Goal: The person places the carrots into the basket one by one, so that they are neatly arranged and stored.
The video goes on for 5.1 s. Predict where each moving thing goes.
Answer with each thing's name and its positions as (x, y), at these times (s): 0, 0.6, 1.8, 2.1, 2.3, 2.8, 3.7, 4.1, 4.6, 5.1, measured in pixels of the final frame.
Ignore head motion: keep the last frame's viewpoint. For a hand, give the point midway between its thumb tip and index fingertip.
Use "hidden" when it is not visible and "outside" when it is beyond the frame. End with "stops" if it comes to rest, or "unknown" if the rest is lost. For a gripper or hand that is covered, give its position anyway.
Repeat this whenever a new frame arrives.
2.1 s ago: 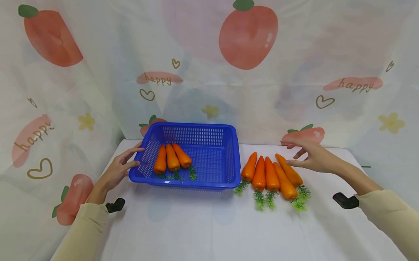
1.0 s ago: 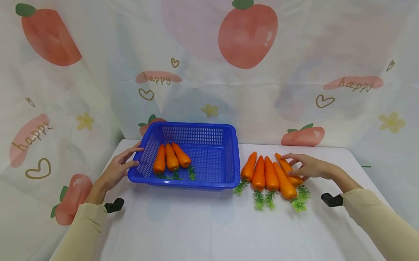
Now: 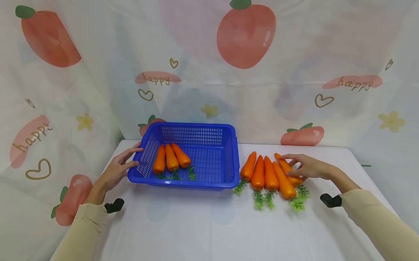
orange carrot with green leaves: (289, 172) (293, 169) (283, 144) (265, 139) (254, 136) (225, 136) (199, 147) (195, 151) (192, 155) (190, 157)
right hand: (289, 166) (292, 164) (282, 140) (265, 136) (253, 133) (226, 132) (200, 142) (197, 147) (193, 151) (191, 153)

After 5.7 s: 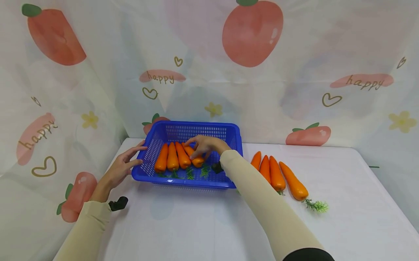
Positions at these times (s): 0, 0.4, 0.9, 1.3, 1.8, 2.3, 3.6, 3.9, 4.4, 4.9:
right hand: (195, 152) (194, 152) (195, 151) (195, 150) (198, 145) (222, 138) (293, 153) (292, 163) (294, 174) (294, 176)

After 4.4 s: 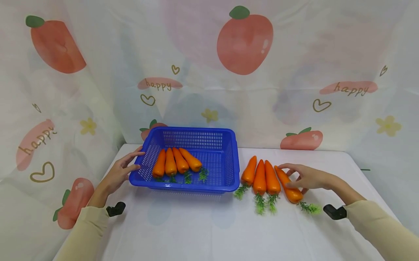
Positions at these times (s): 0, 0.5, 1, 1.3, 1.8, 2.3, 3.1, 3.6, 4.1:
orange carrot with green leaves: (289, 186) (289, 186) (290, 186) (291, 187) (295, 177) (296, 163) (261, 145) (233, 140) (215, 142)
right hand: (288, 177) (288, 179) (288, 179) (289, 179) (292, 168) (294, 154) (260, 140) (232, 134) (214, 138)

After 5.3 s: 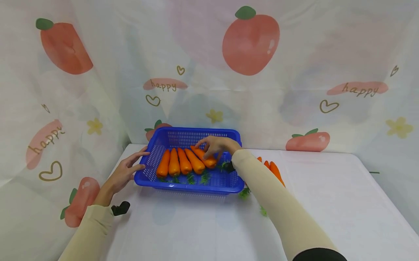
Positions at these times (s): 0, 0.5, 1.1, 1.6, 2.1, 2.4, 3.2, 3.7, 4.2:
right hand: (206, 153) (206, 155) (205, 155) (207, 153) (211, 146) (221, 143) (265, 149) (274, 156) (279, 165)

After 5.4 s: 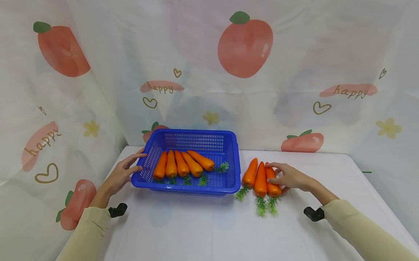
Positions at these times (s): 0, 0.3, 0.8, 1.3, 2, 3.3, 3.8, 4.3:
orange carrot with green leaves: (272, 182) (272, 182) (275, 180) (277, 167) (272, 142) (201, 142) (179, 150) (166, 158)
right hand: (273, 174) (273, 174) (274, 172) (276, 161) (276, 137) (203, 136) (182, 143) (169, 151)

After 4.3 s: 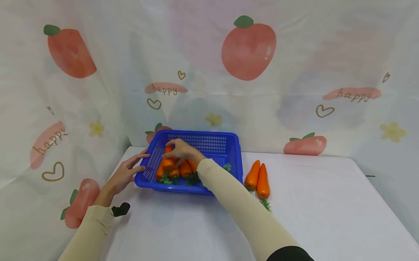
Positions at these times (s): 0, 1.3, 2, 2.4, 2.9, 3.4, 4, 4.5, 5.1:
right hand: (172, 152) (171, 154) (182, 147) (206, 143) (246, 146) (264, 154) (267, 167) (266, 173) (266, 175)

